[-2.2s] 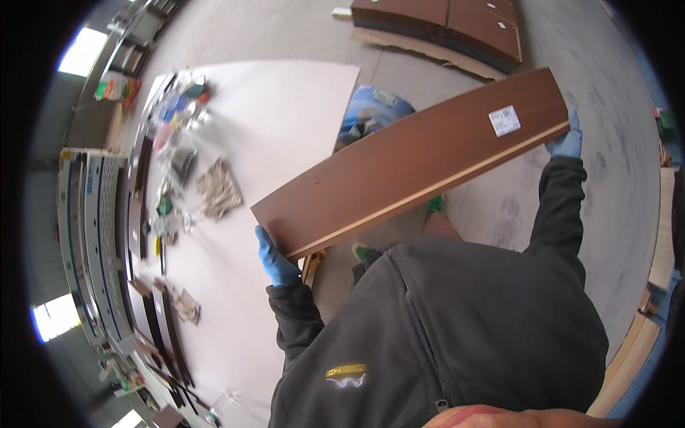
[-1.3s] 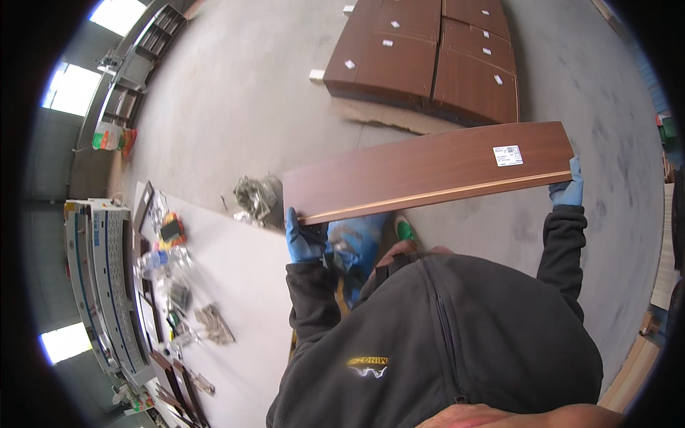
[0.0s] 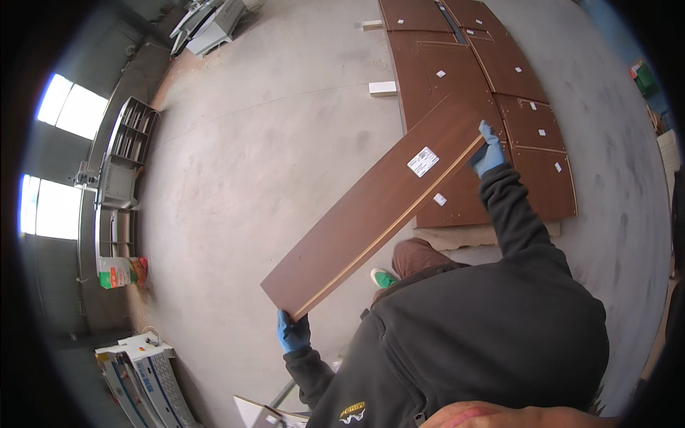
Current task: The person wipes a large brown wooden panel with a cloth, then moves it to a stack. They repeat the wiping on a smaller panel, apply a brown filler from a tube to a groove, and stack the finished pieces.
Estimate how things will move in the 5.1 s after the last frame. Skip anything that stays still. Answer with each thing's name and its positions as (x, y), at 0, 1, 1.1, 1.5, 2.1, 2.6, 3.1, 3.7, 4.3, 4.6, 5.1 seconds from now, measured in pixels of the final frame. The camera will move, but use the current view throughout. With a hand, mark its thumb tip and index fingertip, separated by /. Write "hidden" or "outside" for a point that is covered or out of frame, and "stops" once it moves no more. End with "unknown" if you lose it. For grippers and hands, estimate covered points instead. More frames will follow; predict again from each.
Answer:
long brown wooden panel with white label: (383, 205) (322, 59) (323, 51) (345, 30) (382, 25) (397, 35) (405, 43) (416, 59) (426, 50) stops
left hand: (284, 311)/(287, 300) (249, 114)/(247, 117) (251, 97)/(249, 101) (272, 54)/(272, 54) (325, 28)/(323, 29) (342, 38)/(341, 39) (354, 46)/(352, 47) (366, 52)/(367, 53) (383, 45)/(382, 48) stops
right hand: (484, 122)/(474, 122) (388, 34)/(390, 35) (388, 30)/(392, 31) (406, 27)/(411, 28) (433, 31)/(435, 36) (438, 36)/(438, 41) (435, 44)/(441, 50) (422, 40)/(430, 43) (391, 42)/(396, 43) (390, 43)/(394, 45) (386, 48)/(390, 52)

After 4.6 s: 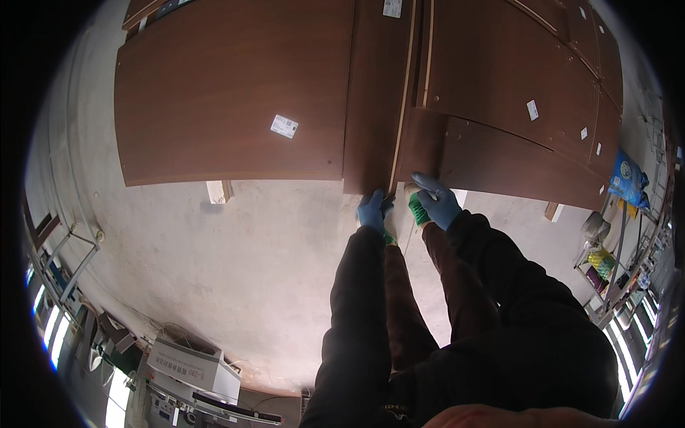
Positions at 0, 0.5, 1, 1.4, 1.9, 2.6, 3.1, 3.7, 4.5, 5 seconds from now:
long brown wooden panel with white label: (380, 77) (380, 74) (404, 81) (515, 167) (613, 285) (601, 320) (597, 327) (604, 323) stops
left hand: (377, 190)/(379, 187) (361, 184)/(356, 178) (388, 212)/(382, 205) (446, 337)/(444, 320) (447, 314)/(452, 301) (544, 284)/(542, 277) (615, 259)/(616, 259) (612, 264)/(610, 263) (613, 307)/(617, 303) (609, 307)/(617, 302)
right hand: (419, 193)/(416, 178) (419, 196)/(419, 184) (428, 144)/(417, 153) (500, 261)/(484, 258) (570, 330)/(556, 324) (580, 338)/(574, 333) (582, 338)/(580, 333) (594, 332)/(592, 328) stops

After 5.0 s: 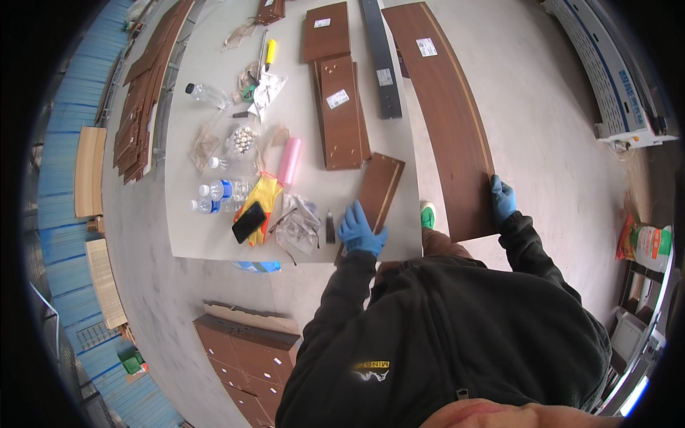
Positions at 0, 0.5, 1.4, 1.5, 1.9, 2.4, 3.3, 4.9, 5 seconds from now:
long brown wooden panel with white label: (453, 116) (444, 75) (400, 57) (391, 59) (351, 76) (341, 74) (330, 58) (327, 63) (328, 64)
short narrow brown wooden panel: (374, 203) (358, 87) (336, 24) (332, 30) hidden hidden hidden hidden hidden
left hand: (384, 228)/(356, 202) (375, 121)/(339, 96) (337, 37)/(314, 35) (325, 53)/(308, 54) (326, 188)/(312, 186) (355, 200)/(324, 200) (369, 130)/(316, 109) (362, 129)/(314, 106) (368, 135)/(321, 114)
right hand: (492, 176)/(483, 184) (490, 134)/(483, 150) (453, 92)/(456, 105) (443, 95)/(445, 108) (393, 110)/(389, 124) (361, 103)/(368, 117) (361, 63)/(364, 52) (350, 55)/(337, 38) (356, 45)/(345, 37)

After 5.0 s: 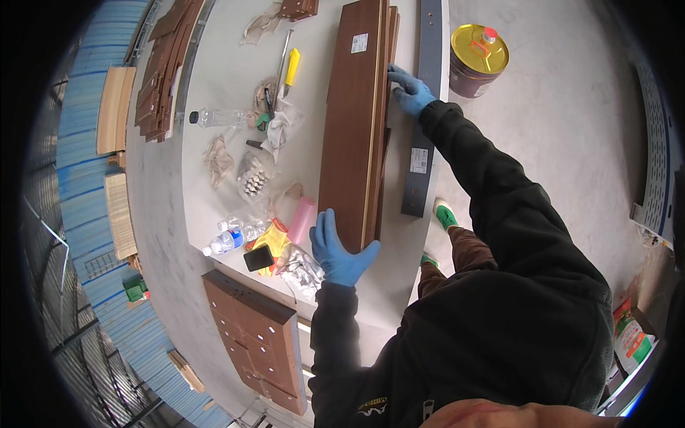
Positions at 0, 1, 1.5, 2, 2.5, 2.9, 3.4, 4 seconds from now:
left hand: (375, 245)/(330, 212) (381, 248)/(338, 231) (366, 361)/(347, 362) (329, 373)/(318, 373) (318, 365)/(325, 367) (259, 335)/(266, 337) (197, 282)/(199, 282) (178, 230)/(178, 235)
right hand: (397, 90)/(385, 74) (391, 170)/(371, 157) (335, 340)/(323, 344) (301, 354)/(295, 354) (236, 337)/(232, 338) (213, 303)/(210, 302) (185, 260)/(186, 258) (162, 199)/(164, 195)

